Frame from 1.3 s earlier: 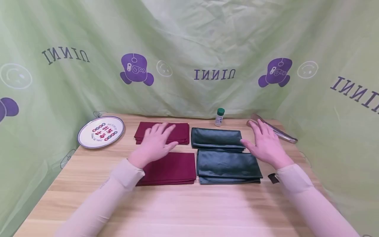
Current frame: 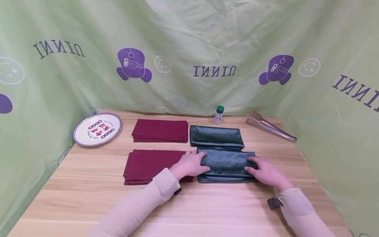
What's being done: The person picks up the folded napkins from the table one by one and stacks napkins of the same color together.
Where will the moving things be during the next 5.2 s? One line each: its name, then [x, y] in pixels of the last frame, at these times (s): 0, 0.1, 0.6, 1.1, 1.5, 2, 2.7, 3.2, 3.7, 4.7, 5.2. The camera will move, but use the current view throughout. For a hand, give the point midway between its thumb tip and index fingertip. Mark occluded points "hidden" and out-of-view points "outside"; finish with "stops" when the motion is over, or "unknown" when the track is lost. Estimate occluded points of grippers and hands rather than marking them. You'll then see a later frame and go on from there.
dark green folded napkin: [227, 165] [228, 165] [230, 164] [231, 164] [230, 156] [224, 138] [218, 133] stops
left hand: [209, 162] [209, 160] [212, 159] [209, 157] [207, 148] [202, 129] [196, 126] [196, 132] [187, 142] [132, 156] [135, 163]
right hand: [247, 163] [248, 162] [252, 157] [255, 158] [254, 149] [250, 132] [242, 127] [242, 132] [245, 135] [202, 155] [190, 163]

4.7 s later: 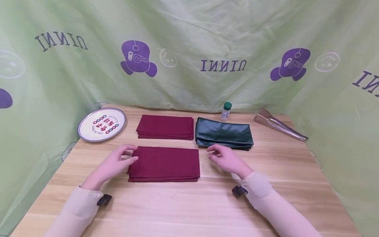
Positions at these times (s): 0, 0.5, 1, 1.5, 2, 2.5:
burgundy folded napkin: [165, 164] [165, 164] [165, 163] [164, 162] [163, 155] [163, 127]
left hand: [137, 154] [140, 160] [140, 158] [137, 156] [134, 147] [135, 120]
right hand: [208, 154] [196, 162] [193, 161] [193, 156] [193, 149] [190, 121]

